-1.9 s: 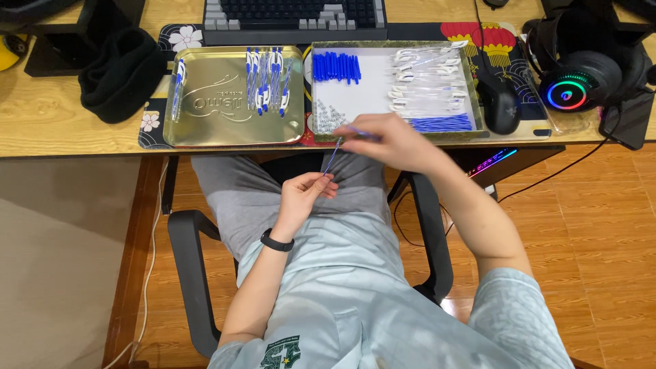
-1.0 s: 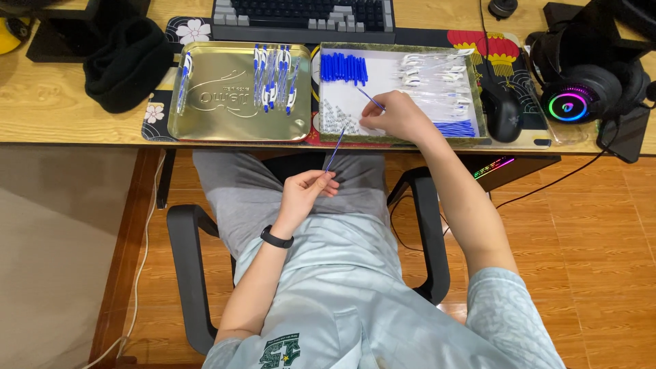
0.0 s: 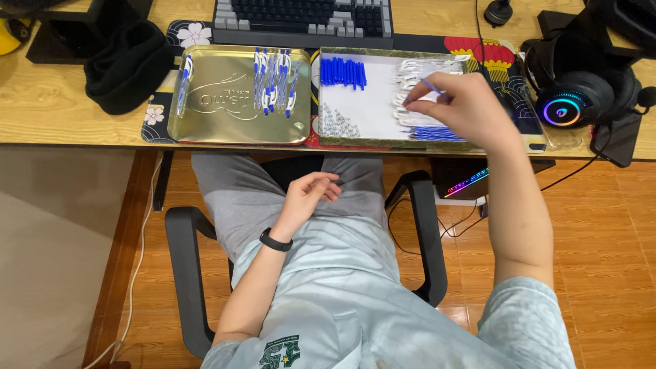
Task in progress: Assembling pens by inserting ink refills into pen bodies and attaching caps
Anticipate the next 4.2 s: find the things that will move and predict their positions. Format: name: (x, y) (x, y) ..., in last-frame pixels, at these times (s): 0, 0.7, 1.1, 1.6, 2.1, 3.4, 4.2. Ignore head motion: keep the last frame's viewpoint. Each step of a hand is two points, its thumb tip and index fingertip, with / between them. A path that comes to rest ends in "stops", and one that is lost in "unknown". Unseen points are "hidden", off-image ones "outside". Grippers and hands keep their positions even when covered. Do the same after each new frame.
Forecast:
thin blue ink refill: (438, 91) (452, 103) (462, 100) (476, 141) (472, 142) (459, 138) (347, 165)
clear pen barrel with white clip: (183, 84) (183, 84) (183, 84) (183, 84) (183, 84) (193, 83) (330, 172)
blue pen plunger cap: (189, 57) (189, 57) (189, 57) (189, 57) (189, 57) (199, 58) (337, 159)
left hand: (327, 179)/(337, 177) (332, 181)/(341, 180) (303, 168)/(315, 167) (307, 170)/(317, 169) (298, 164)/(306, 163) (181, 103)/(183, 85) (323, 180)/(332, 170)
right hand: (413, 111)/(411, 100) (438, 122)/(436, 116) (447, 105)/(432, 110) (472, 137)/(446, 141) (463, 137)/(441, 145) (449, 134)/(440, 162) (328, 171)/(322, 165)

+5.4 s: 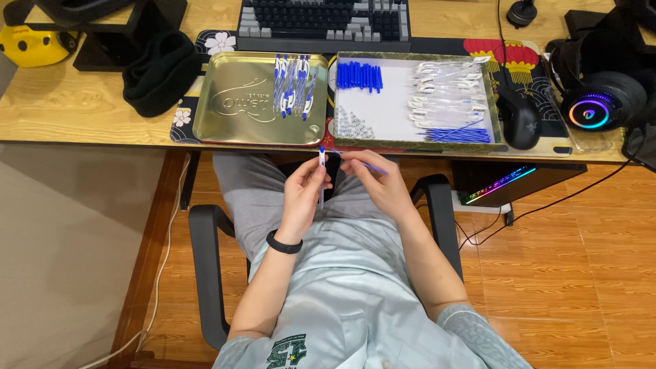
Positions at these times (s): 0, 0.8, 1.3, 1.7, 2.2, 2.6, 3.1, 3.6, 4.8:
thin blue ink refill: (367, 165) (346, 177) (342, 186) (351, 177) (354, 170) (350, 171) (360, 169) (402, 153) (394, 46)
clear pen barrel with white clip: (322, 178) (321, 169) (314, 166) (327, 175) (328, 177) (330, 179) (334, 180) (347, 184) (340, 180)
blue pen plunger cap: (322, 151) (298, 156) (290, 159) (305, 163) (306, 160) (330, 171) (337, 174) (380, 158) (380, 74)
left hand: (322, 168)/(325, 158) (319, 167)/(313, 155) (308, 163)/(304, 154) (324, 174)/(321, 161) (326, 172)/(326, 165) (338, 181)/(327, 176) (342, 182)/(332, 178) (351, 190)/(353, 180) (344, 187)/(345, 167)
right hand: (354, 161)/(341, 158) (334, 175)/(325, 169) (328, 181)/(322, 173) (333, 176)/(328, 171) (340, 170)/(330, 166) (332, 177)/(330, 169) (340, 173)/(340, 166) (388, 153)/(387, 145) (381, 56)/(382, 77)

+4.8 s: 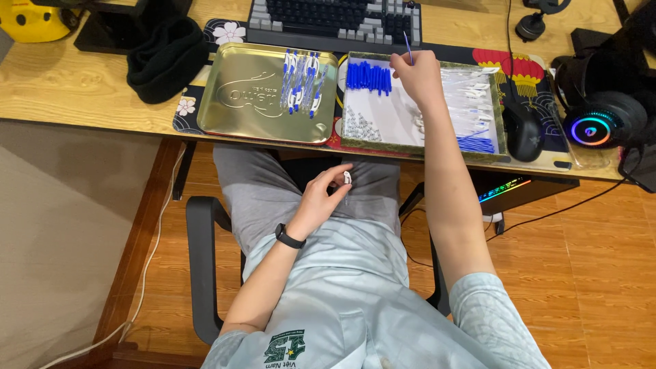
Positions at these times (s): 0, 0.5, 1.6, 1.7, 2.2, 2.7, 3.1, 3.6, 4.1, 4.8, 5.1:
thin blue ink refill: (408, 49) (419, 74) (366, 149) (372, 143) (557, 93) (487, 88) (491, 80) (382, 145) (380, 85) (363, 99) (338, 152)
clear pen barrel with white clip: (345, 179) (344, 181) (340, 152) (344, 156) (495, 78) (470, 81) (458, 74) hidden hidden hidden hidden
thin blue ink refill: hidden hidden (342, 165) (344, 167) (352, 160) (349, 155) (346, 153) (350, 162) (352, 154) (347, 153) (332, 165)
left hand: (348, 186)/(351, 166) (343, 178)/(346, 170) (345, 181)/(347, 180) (345, 181)/(345, 179) (345, 182)/(347, 181) (345, 179)/(346, 179) (342, 177)/(344, 177) (346, 180)/(348, 179) (345, 179)/(347, 176) (343, 177)/(346, 175) (334, 173)/(339, 174)
right hand: (393, 57)/(394, 78) (405, 82)/(398, 96) (342, 160)/(338, 150) (345, 154)/(341, 142) (518, 91)/(499, 71) (473, 94)/(475, 88) (483, 86)/(480, 78) (362, 151)/(355, 140) (364, 100)/(364, 96) (348, 104)/(344, 101) (333, 159)/(318, 153)

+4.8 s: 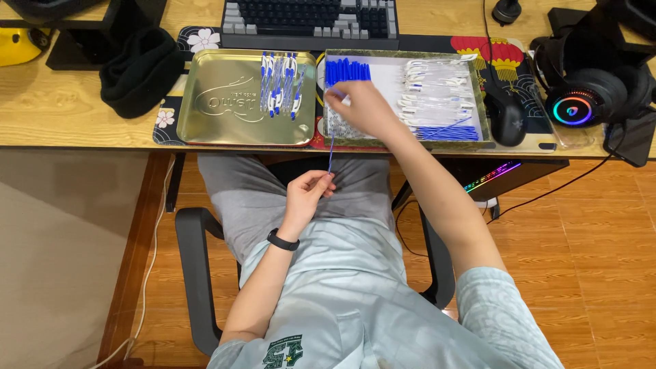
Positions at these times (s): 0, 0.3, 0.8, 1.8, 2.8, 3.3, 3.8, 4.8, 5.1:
thin blue ink refill: (341, 97) (319, 153) (403, 111) (462, 110) (431, 148) (412, 153) (409, 147) (372, 148) (368, 150)
thin blue ink refill: (331, 153) (316, 166) hidden hidden hidden hidden hidden hidden hidden
clear pen with white clip and blue cap: hidden hidden hidden (265, 81) (258, 82) (262, 123) (354, 157) (330, 171) (321, 169)
left hand: (329, 177)/(332, 174) (320, 173)/(326, 174) (321, 172)/(327, 166) (332, 178)/(338, 173) (257, 104)/(253, 107) (261, 135)/(263, 130) (317, 172)/(319, 164) (325, 174)/(325, 169) (324, 174)/(322, 161)
right hand: (326, 103)/(322, 101) (314, 161)/(299, 156) (370, 126)/(363, 112) (454, 119)/(455, 120) (406, 150)/(397, 150) (388, 156)/(377, 157) (385, 151)/(374, 139) (364, 149)/(363, 173) (360, 148)/(349, 151)

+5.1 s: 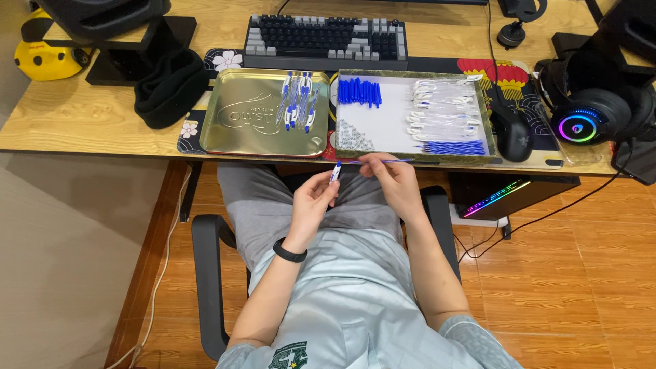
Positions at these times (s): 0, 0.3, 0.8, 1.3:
thin blue ink refill: (379, 161) (380, 165) (356, 182) (349, 190)
left hand: (336, 184)/(335, 172) (324, 178)/(326, 167) (317, 176)/(315, 172) (322, 176)/(317, 172)
right hand: (372, 159)/(361, 161) (365, 163)/(361, 155) (337, 181)/(332, 177) (333, 183)/(327, 180)

